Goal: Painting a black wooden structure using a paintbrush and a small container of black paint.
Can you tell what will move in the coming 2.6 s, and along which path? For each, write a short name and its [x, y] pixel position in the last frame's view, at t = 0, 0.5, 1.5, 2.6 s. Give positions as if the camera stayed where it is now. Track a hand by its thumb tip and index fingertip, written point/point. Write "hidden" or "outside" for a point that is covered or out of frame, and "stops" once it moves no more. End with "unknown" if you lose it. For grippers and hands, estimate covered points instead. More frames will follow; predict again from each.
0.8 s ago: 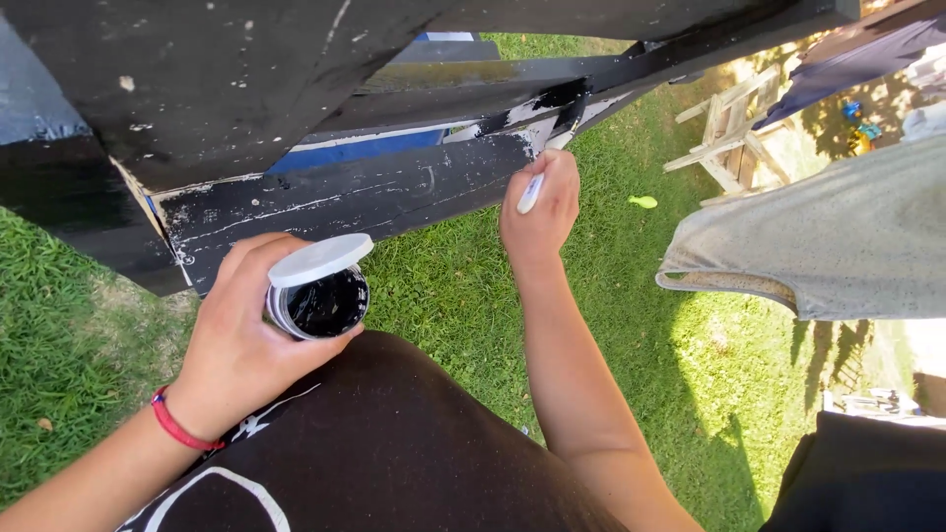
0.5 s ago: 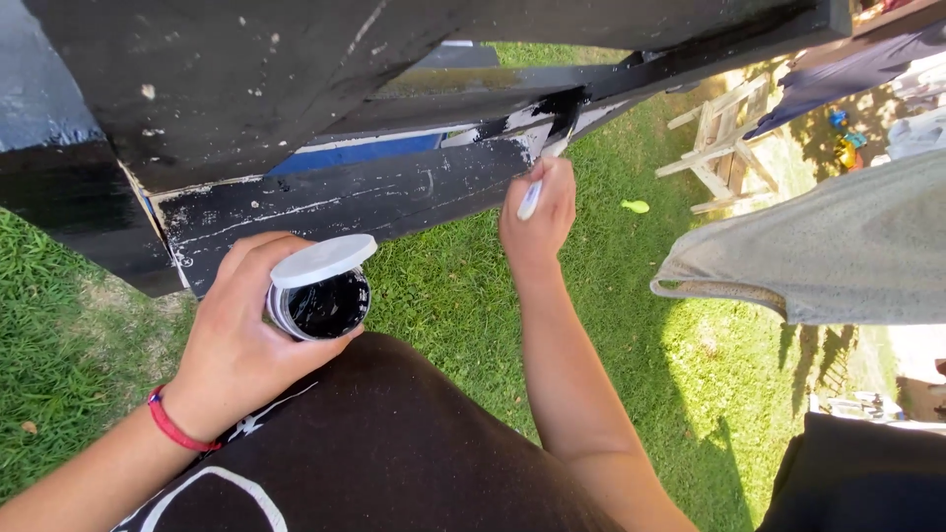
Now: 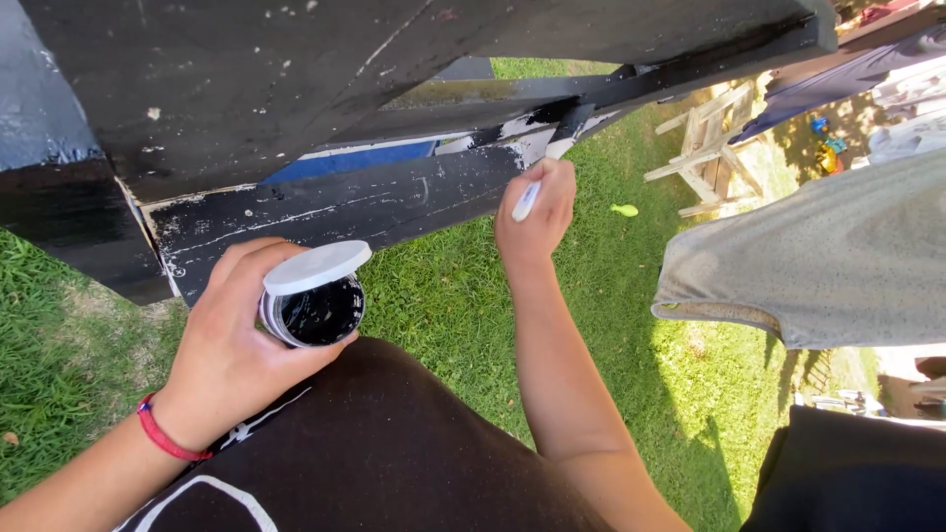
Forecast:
white-handled paintbrush: [545, 167] [545, 179] [507, 162] [525, 161]
right hand: [535, 184]/[528, 185] [535, 185]/[529, 193] [502, 186]/[497, 182] [517, 177]/[516, 175]

